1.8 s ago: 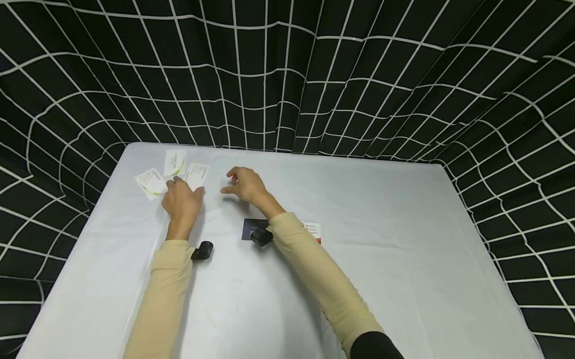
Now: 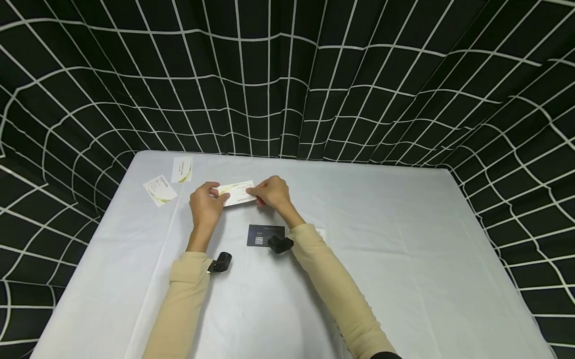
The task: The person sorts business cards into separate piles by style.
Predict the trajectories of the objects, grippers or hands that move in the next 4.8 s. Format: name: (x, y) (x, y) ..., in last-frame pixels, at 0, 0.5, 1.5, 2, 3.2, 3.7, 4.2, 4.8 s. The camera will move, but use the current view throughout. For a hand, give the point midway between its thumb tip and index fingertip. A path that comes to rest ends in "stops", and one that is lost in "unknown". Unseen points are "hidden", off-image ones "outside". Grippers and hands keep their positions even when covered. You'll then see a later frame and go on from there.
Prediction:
white business card with gold curve: (236, 193) (286, 219) (314, 237) (329, 239) (346, 241) stops
left hand: (229, 189) (278, 210) (307, 228) (321, 231) (340, 235) (339, 236) (291, 210) (187, 194)
right hand: (257, 193) (307, 225) (335, 245) (350, 247) (368, 248) (367, 247) (325, 231) (209, 216)

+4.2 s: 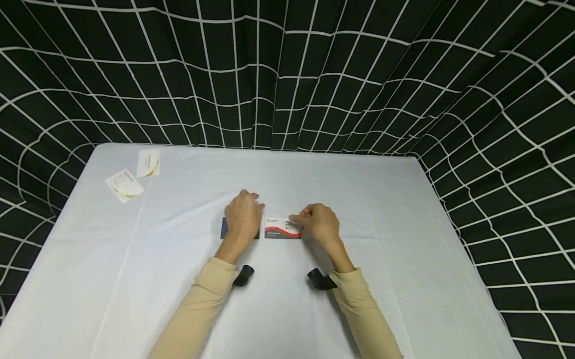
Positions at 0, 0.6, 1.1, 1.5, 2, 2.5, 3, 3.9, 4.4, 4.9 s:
white business card with gold curve: (124, 185) (124, 185) (130, 186) (127, 191) (121, 195) (141, 195) (194, 191) (273, 205) (311, 218) (325, 228)
left hand: (265, 201) (153, 188) (131, 180) (125, 184) (113, 189) (130, 192) (185, 186) (265, 202) (302, 213) (314, 222)
right hand: (299, 221) (179, 211) (141, 198) (140, 198) (143, 196) (160, 186) (214, 182) (291, 198) (328, 212) (342, 222)

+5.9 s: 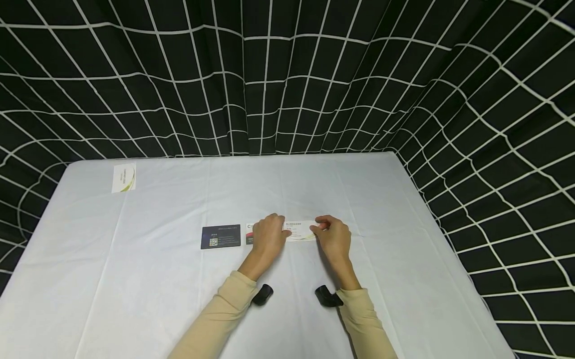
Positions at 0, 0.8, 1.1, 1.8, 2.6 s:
left hand: (293, 231) (292, 228) (272, 215) (142, 191) (125, 186)
right hand: (319, 226) (316, 227) (292, 222) (167, 196) (132, 170)

